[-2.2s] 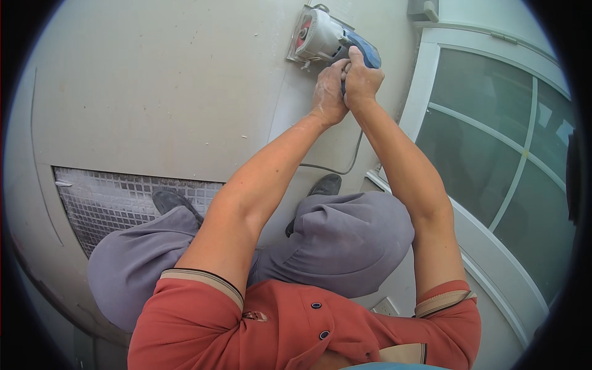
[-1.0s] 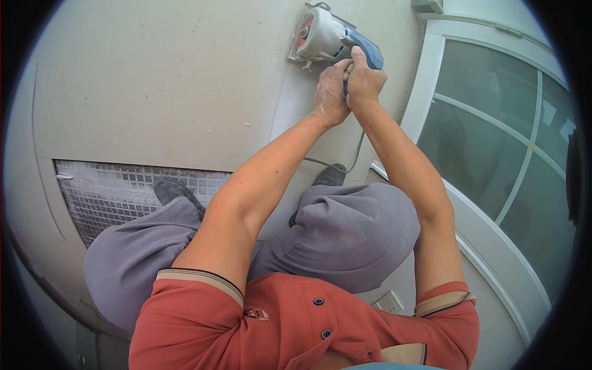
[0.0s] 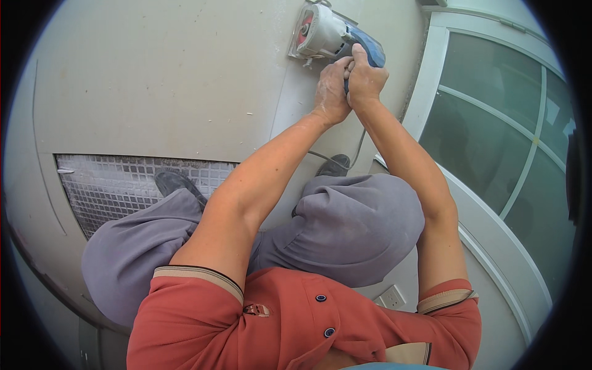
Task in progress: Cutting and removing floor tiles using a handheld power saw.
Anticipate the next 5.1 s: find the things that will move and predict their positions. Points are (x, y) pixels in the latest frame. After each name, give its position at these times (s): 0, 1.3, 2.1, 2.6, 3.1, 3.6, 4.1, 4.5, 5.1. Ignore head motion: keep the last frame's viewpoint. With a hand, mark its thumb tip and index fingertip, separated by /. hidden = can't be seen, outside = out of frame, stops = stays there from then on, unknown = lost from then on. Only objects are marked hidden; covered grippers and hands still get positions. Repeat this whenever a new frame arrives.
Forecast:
blue and silver handheld power saw: (335, 38) (332, 49) (328, 51) (329, 64) (329, 65) (325, 73) (327, 74) (325, 76) (326, 82)
left hand: (359, 85)/(352, 59) (354, 98)/(347, 71) (353, 99)/(344, 73) (351, 113)/(346, 87) (350, 114)/(343, 88) (347, 120)/(341, 95) (345, 121)/(338, 96) (346, 121)/(335, 96) (312, 182)/(301, 178)
right hand: (357, 46)/(353, 57) (354, 58)/(349, 69) (350, 58)/(346, 71) (352, 76)/(347, 83) (350, 73)/(345, 87) (347, 82)/(343, 94) (345, 81)/(340, 94) stops

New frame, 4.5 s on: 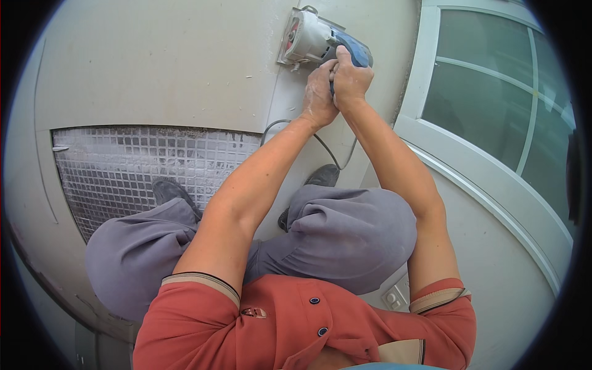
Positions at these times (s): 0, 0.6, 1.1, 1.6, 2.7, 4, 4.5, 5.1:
blue and silver handheld power saw: (325, 43) (325, 48) (318, 45) (317, 44) (318, 52) (321, 62) (320, 66) (318, 69)
left hand: (348, 88)/(335, 62) (315, 158)/(303, 156) (331, 100)/(321, 64) (342, 91)/(333, 62) (344, 98)/(333, 76) (340, 109)/(330, 88) (340, 112)/(330, 92) unknown
right hand: (342, 48)/(338, 59) (342, 46)/(338, 57) (341, 47)/(338, 55) (343, 51)/(339, 59) (340, 57)/(336, 69) (336, 68)/(333, 78) (335, 72)/(332, 82) (334, 76)/(329, 85)

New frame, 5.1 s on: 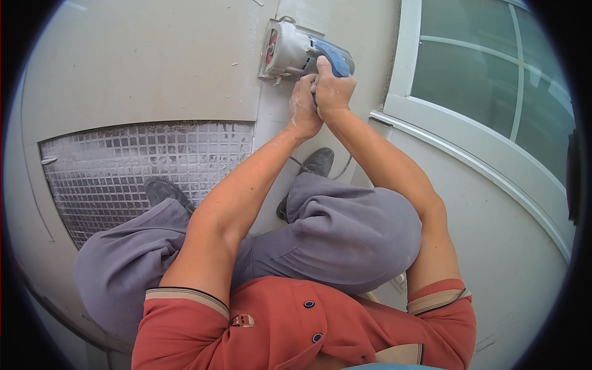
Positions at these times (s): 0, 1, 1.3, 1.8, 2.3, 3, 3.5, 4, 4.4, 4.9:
blue and silver handheld power saw: (306, 53) (306, 62) (306, 65) (304, 70) (304, 73) (302, 76) (304, 79) (301, 83) (299, 87) (301, 93)
right hand: (322, 58)/(319, 68) (320, 69)/(317, 76) (321, 72)/(316, 78) (320, 75)/(316, 87) (320, 79)/(317, 89) (320, 85)/(316, 96) (319, 86)/(316, 96) (317, 91)/(313, 101) (316, 95)/(313, 105) (315, 101)/(312, 112)

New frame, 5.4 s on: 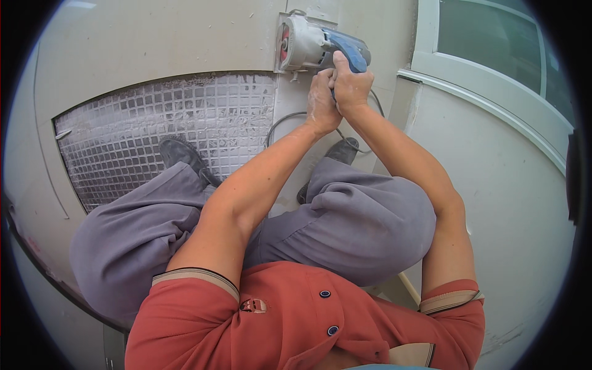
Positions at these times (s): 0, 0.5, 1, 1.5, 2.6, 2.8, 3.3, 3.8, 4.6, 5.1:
blue and silver handheld power saw: (322, 47) (324, 50) (318, 53) (319, 57) (364, 61) (389, 58) (400, 55) (400, 51) (380, 73) (371, 73)
left hand: (347, 95)/(335, 74) (348, 96)/(335, 76) (349, 102)/(337, 80) (347, 105)/(334, 86) (374, 112)/(369, 83) (387, 106)/(392, 71) (380, 82)/(404, 61) (396, 79)/(407, 66) (358, 109)/(363, 102) (232, 67)/(232, 73)
right hand: (338, 53)/(335, 65) (338, 54)/(335, 65) (338, 62)/(336, 72) (338, 66)/(334, 77) (382, 69)/(377, 77) (409, 62)/(401, 67) (413, 65)/(404, 68) (402, 70)/(397, 72) (387, 92)/(384, 87) (379, 95)/(378, 96)

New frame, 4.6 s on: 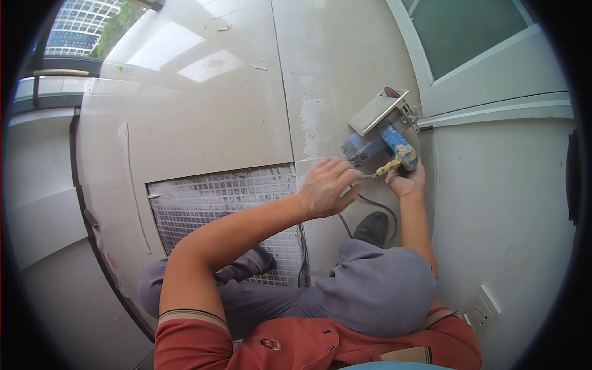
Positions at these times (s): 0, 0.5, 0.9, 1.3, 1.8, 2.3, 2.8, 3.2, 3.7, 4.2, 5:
large beige floor tile: (208, 92) (208, 92) (207, 106) (210, 109) (203, 98) (193, 102) (188, 102) (188, 103) (186, 103) (184, 107) (177, 116)
left hand: (352, 181)/(354, 173) (267, 160)/(273, 163) (267, 153)/(269, 152) (265, 157)/(272, 155) (271, 155)/(274, 155) (277, 159)/(283, 159) (279, 160)/(285, 159) (279, 159)/(285, 157) (280, 160)/(285, 159) (265, 156)/(278, 155) (233, 156)/(254, 142)
right hand: (409, 149)/(404, 145) (407, 155)/(406, 156) (411, 156)/(405, 159) (377, 201)/(370, 210) (304, 158)/(309, 161) (296, 150)/(302, 148) (294, 151)/(302, 150) (290, 146)/(297, 152) (287, 145)/(299, 150) (283, 147)/(300, 149) (278, 146)/(289, 145)

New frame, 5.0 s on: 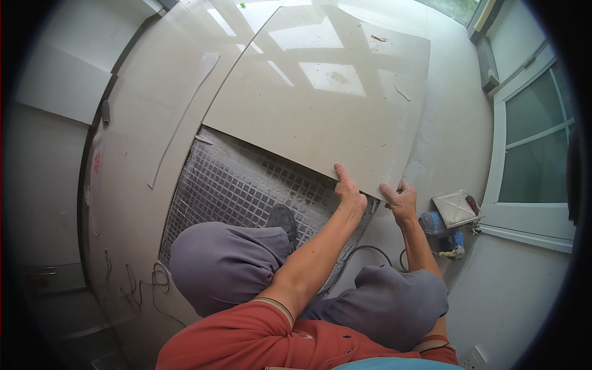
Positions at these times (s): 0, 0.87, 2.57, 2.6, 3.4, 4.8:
large beige floor tile: (326, 96) (245, 1) outside outside (100, 41) hidden
left hand: (334, 164)/(350, 164) (193, 108)/(247, 85) (45, 91)/(75, 68) (49, 90)/(78, 61) unknown
right hand: (382, 184)/(387, 188) (182, 57)/(221, 62) outside outside outside unknown

